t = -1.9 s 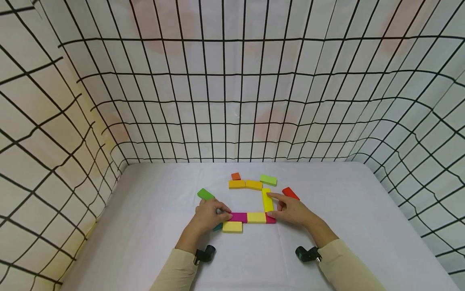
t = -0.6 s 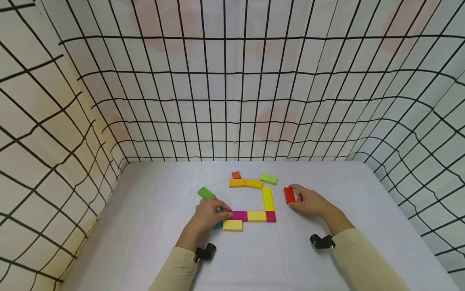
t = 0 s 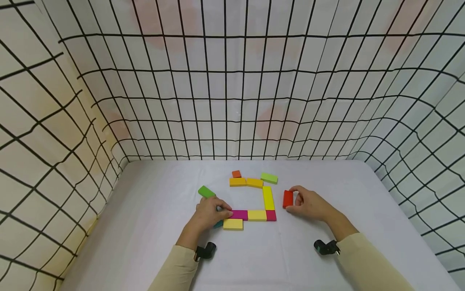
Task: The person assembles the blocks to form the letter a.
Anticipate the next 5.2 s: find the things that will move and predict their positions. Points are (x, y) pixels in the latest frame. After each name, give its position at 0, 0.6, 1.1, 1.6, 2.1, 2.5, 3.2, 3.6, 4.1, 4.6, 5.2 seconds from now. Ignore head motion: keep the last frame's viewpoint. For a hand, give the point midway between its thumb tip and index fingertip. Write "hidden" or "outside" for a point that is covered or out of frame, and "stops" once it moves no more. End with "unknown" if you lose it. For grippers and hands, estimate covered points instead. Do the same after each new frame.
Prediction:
red rectangular block: (288, 200) (280, 213) (275, 237) (273, 237) (273, 231) stops
left hand: (236, 212) (236, 212) (236, 212) (236, 212) (236, 212) (236, 212) (236, 212) (236, 212) (236, 212) (236, 211) (235, 182)
right hand: (291, 200) (281, 216) (276, 237) (272, 238) (272, 232) (271, 235) (271, 234) (272, 231) (273, 212) stops

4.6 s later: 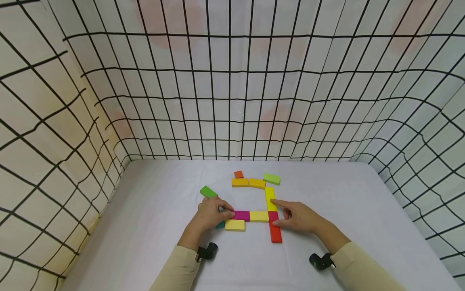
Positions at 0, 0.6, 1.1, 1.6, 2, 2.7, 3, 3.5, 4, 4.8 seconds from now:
green rectangular block: (209, 192) (209, 192) (209, 192) (209, 192) (209, 192) (209, 192) (209, 192) (209, 192) (210, 193) (216, 203)
left hand: (237, 211) (237, 182) (237, 183) (236, 184) (236, 184) (236, 183) (232, 181) (216, 184) (211, 190) (227, 209)

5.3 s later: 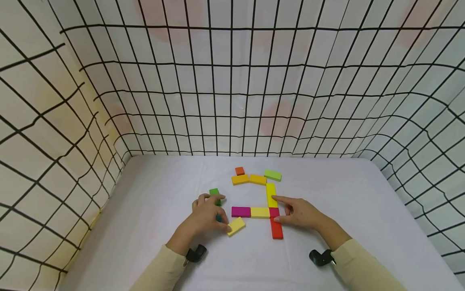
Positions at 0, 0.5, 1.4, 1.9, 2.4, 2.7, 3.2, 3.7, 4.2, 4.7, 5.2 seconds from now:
green rectangular block: (215, 196) (216, 197) (222, 216) (225, 224) stops
teal rectangular block: (219, 217) (218, 217) (218, 238) (219, 246) stops
left hand: (232, 227) (226, 206) (224, 214) (228, 221) stops

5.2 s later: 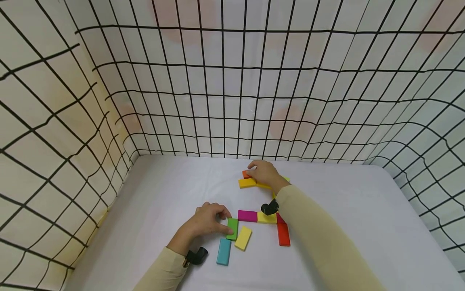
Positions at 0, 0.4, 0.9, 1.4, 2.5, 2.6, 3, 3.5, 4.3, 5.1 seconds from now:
small orange square block: (246, 174) (250, 172) (250, 171) (252, 170) (265, 184) (266, 187) (269, 204) (273, 236) (278, 254) (280, 251)
right hand: (251, 170) (261, 168) (255, 171) (257, 172) (270, 188) (271, 191) (275, 210) (279, 240) (282, 259) (284, 257)

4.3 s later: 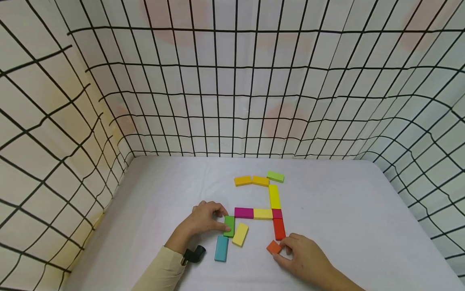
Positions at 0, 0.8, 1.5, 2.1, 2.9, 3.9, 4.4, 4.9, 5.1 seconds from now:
pale yellow rectangular block: (240, 234) (240, 234) (240, 234) (240, 234) (240, 234) (246, 239) (255, 279) stops
left hand: (232, 223) (232, 223) (232, 223) (232, 223) (231, 222) (246, 241) (253, 259) (227, 240) (222, 245)
right hand: (278, 254) (280, 251) (282, 252) (286, 213) (279, 211) stops

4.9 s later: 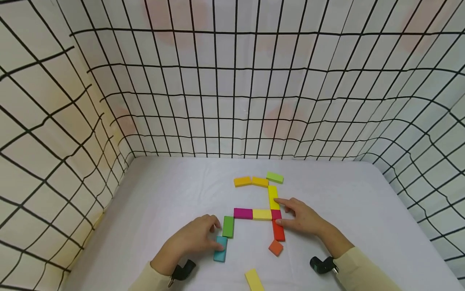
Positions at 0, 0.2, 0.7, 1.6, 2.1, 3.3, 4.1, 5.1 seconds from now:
teal rectangular block: (220, 249) (220, 249) (230, 254) (233, 254) (235, 251) (236, 250) (243, 255) (243, 255)
left hand: (226, 240) (221, 245) (226, 252) (237, 252) (239, 249) (240, 249) (255, 267) (258, 269)

